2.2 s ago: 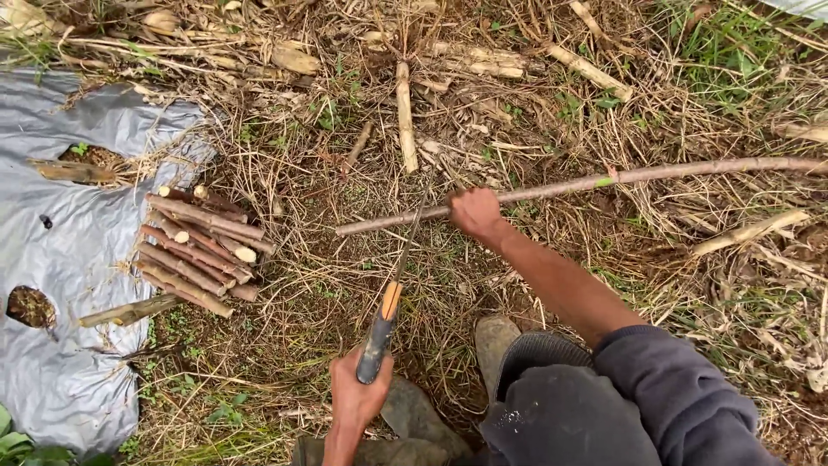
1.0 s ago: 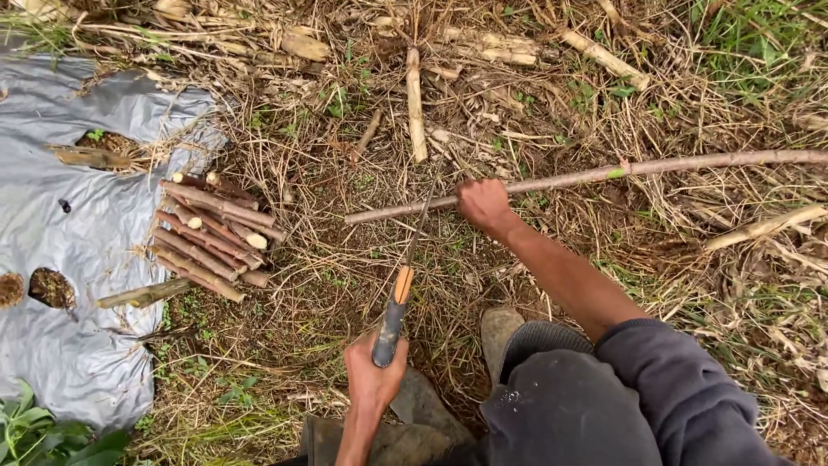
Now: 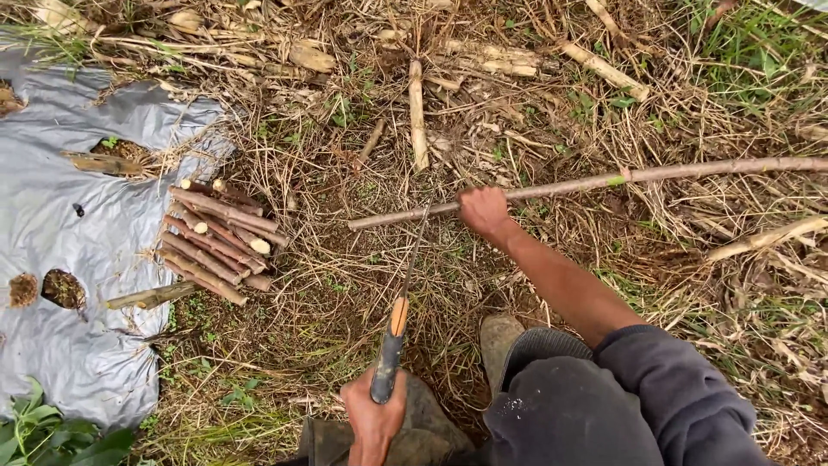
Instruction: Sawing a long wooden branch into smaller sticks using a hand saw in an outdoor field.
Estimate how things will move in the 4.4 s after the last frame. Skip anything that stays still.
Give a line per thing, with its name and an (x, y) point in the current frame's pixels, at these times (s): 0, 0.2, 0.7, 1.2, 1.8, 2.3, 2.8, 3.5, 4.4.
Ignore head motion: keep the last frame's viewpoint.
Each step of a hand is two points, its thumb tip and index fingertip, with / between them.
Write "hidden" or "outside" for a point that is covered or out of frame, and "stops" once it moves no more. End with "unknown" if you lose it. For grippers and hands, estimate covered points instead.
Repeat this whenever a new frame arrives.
hand saw with orange and black handle: (401, 306) (399, 303) (401, 288) (404, 292) (413, 265) (415, 283) (394, 326) (411, 275) (250, 243)
long reddish-brown branch: (590, 183) (583, 184) (597, 195) (598, 187) (594, 192) (599, 189) (598, 192) (628, 193) (479, 249)
left hand: (399, 377)/(392, 398) (396, 377)/(387, 402) (395, 351)/(389, 370) (398, 360)/(393, 373) (410, 340)/(408, 343) (411, 358)/(409, 363) (390, 388)/(381, 410) (411, 347)/(409, 364) (266, 333)/(268, 336)
right hand: (463, 196)/(468, 213) (460, 197)/(469, 210) (461, 197)/(467, 209) (466, 195)/(471, 211) (461, 202)/(463, 212) (467, 196)/(472, 201) (470, 193)/(477, 203) (463, 208)/(465, 217) (429, 209)/(434, 200)

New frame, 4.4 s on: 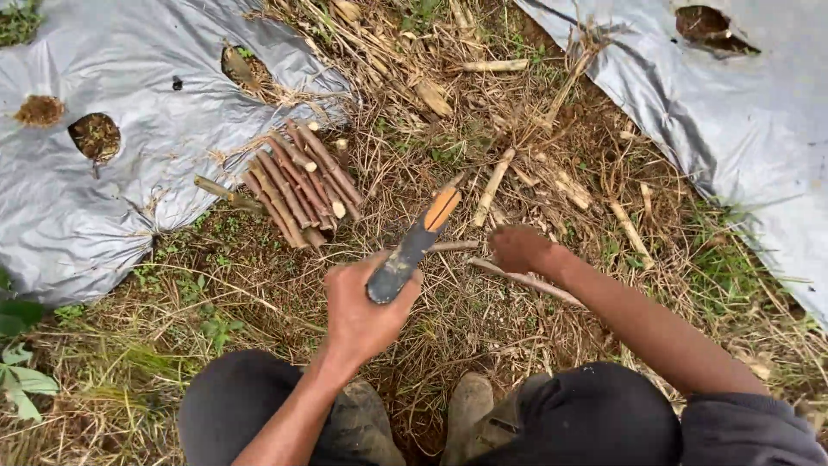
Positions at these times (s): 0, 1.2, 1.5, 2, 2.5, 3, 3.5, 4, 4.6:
hand saw with orange and black handle: (442, 207) (389, 102) (383, 107) (388, 108) (413, 154) (413, 153) (399, 172) (446, 226) (440, 291)
long reddish-brown branch: (550, 289) (550, 289) (550, 289) (550, 289) (596, 314) (585, 292) (562, 296) (554, 316) (535, 303)
short cut stick: (452, 246) (334, 178) (309, 158) (314, 167) stops
left hand: (411, 279)/(404, 282) (388, 200)/(384, 217) (385, 207)/(380, 223) (389, 215)/(384, 232) (391, 234)/(386, 242) (384, 238)/(374, 247) (372, 250)/(367, 274) (421, 294)/(404, 316) (430, 355)/(423, 340)
right hand: (499, 258)/(502, 254) (321, 176)/(324, 167) (305, 184)/(307, 170) (325, 210)/(332, 199) (516, 268)/(519, 258) (503, 270)/(509, 257) (473, 272)/(485, 265) (461, 269)/(473, 280) (449, 253)/(460, 268)

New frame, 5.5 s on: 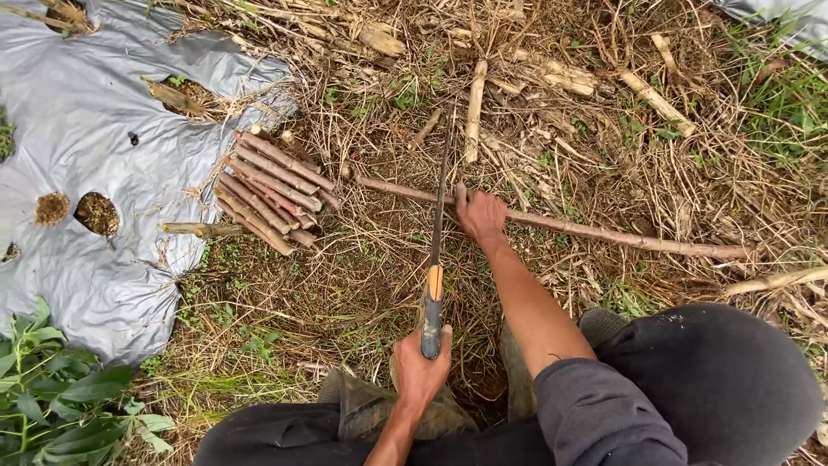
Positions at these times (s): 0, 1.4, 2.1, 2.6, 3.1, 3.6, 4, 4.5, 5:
hand saw with orange and black handle: (436, 268) (420, 298) (423, 247) (425, 237) (429, 233) (427, 242) (425, 246) (424, 250) (427, 242)
long reddish-brown branch: (550, 223) (550, 205) (553, 207) (548, 211) (550, 212) (548, 216) (551, 210) (561, 223) (564, 221)
left hand: (448, 330)/(438, 351) (425, 363)/(420, 381) (422, 312)/(416, 330) (423, 301)/(418, 318) (427, 294)/(424, 309) (424, 299)/(421, 316) (421, 312)/(418, 328) (422, 307)/(417, 328) (424, 300)/(419, 320)

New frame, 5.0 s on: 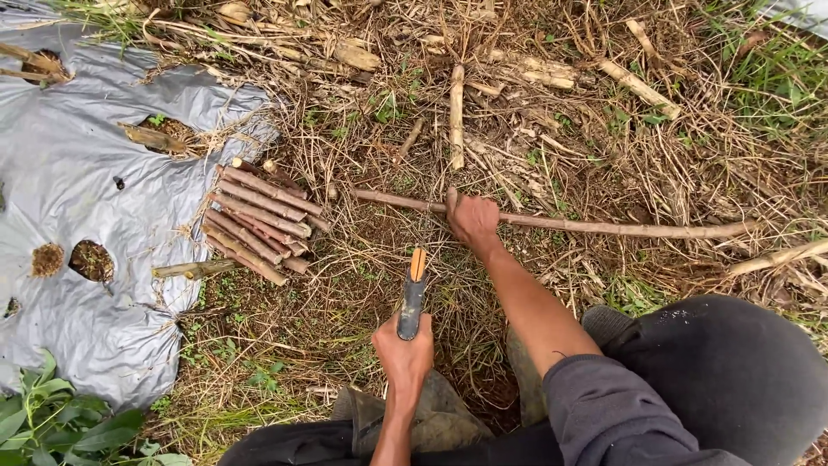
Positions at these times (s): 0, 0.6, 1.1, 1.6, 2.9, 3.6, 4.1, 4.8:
hand saw with orange and black handle: (419, 256) (422, 252) (420, 274) (418, 297) (419, 296) (409, 251) (420, 256) (410, 263)
long reddish-brown branch: (554, 224) (548, 218) (547, 222) (554, 216) (554, 211) (546, 219) (536, 225) (572, 229)
left hand: (422, 316)/(419, 337) (425, 315)/(421, 336) (425, 340)/(422, 361) (422, 362)/(414, 389) (424, 359)/(422, 383) (420, 323)/(422, 336) (435, 330)/(436, 339) (429, 335)/(429, 342)
right hand: (451, 191)/(458, 214) (443, 193)/(455, 211) (445, 195)/(456, 212) (446, 192)/(455, 212) (446, 187)/(455, 208) (456, 208)/(460, 210) (477, 224)/(464, 215) (499, 225)/(491, 214)

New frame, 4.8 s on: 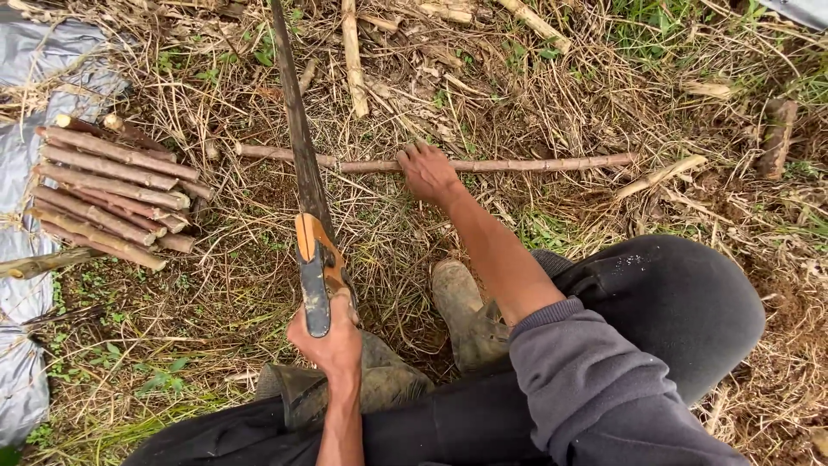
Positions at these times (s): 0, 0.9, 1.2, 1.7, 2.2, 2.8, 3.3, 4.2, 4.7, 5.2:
hand saw with orange and black handle: (313, 217) (232, 245) (241, 237) (190, 287) (187, 274) (224, 252) (341, 234) (238, 214) (264, 235) (302, 236)
long reddish-brown branch: (481, 166) (465, 185) (465, 185) (465, 185) (465, 185) (419, 167) (420, 174) (263, 122) (276, 117) (409, 181)
short cut stick: (285, 155) (285, 155) (286, 148) (127, 168) (101, 191) stops
left hand: (346, 292)/(346, 299) (298, 315)/(308, 316) (307, 303)/(317, 314) (264, 339)/(273, 366) (275, 323)/(257, 349) (302, 322)/(312, 340) (360, 310)/(355, 319) (283, 325)/(276, 329) (290, 343)/(287, 353) (319, 321)/(315, 353)
right hand: (411, 171)/(402, 160) (295, 187)/(312, 166) (282, 187)/(289, 181) (124, 227)/(120, 186) (333, 157)/(346, 155) (374, 170)/(384, 165) (358, 173)/(367, 168) (261, 118)/(265, 130) (283, 123)/(275, 113) (345, 171)/(353, 164)

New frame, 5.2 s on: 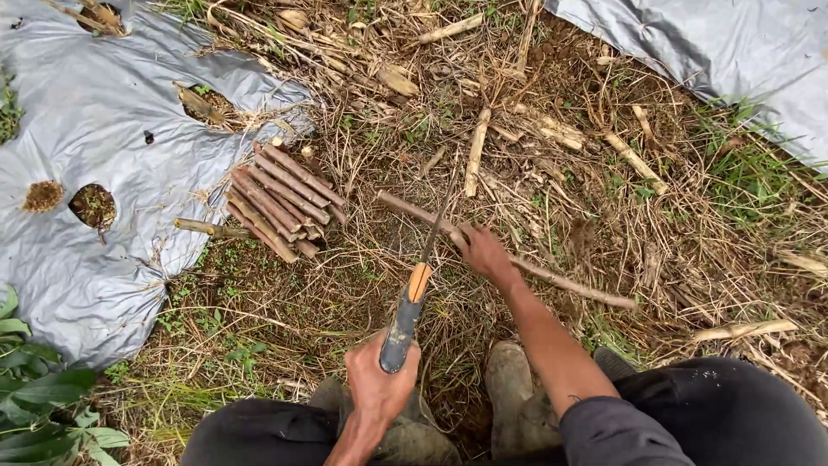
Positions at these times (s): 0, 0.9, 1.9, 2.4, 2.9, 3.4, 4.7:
hand saw with orange and black handle: (422, 269) (423, 276) (443, 286) (460, 292) (459, 324) (461, 348) (448, 275)
long reddish-brown branch: (505, 256) (504, 256) (556, 231) (577, 221) (572, 224) (573, 225) (591, 218)
left hand: (412, 343)/(401, 368) (412, 339)/(407, 352) (454, 347)/(446, 374) (478, 363)/(466, 391) (475, 394)/(472, 405) (478, 411)/(481, 427) (458, 348)/(459, 367)
right hand: (453, 233)/(457, 230) (443, 230)/(458, 244) (483, 229)/(497, 236) (499, 224)/(510, 232) (497, 223)/(509, 226) (492, 223)/(505, 232) (492, 218)/(506, 226)

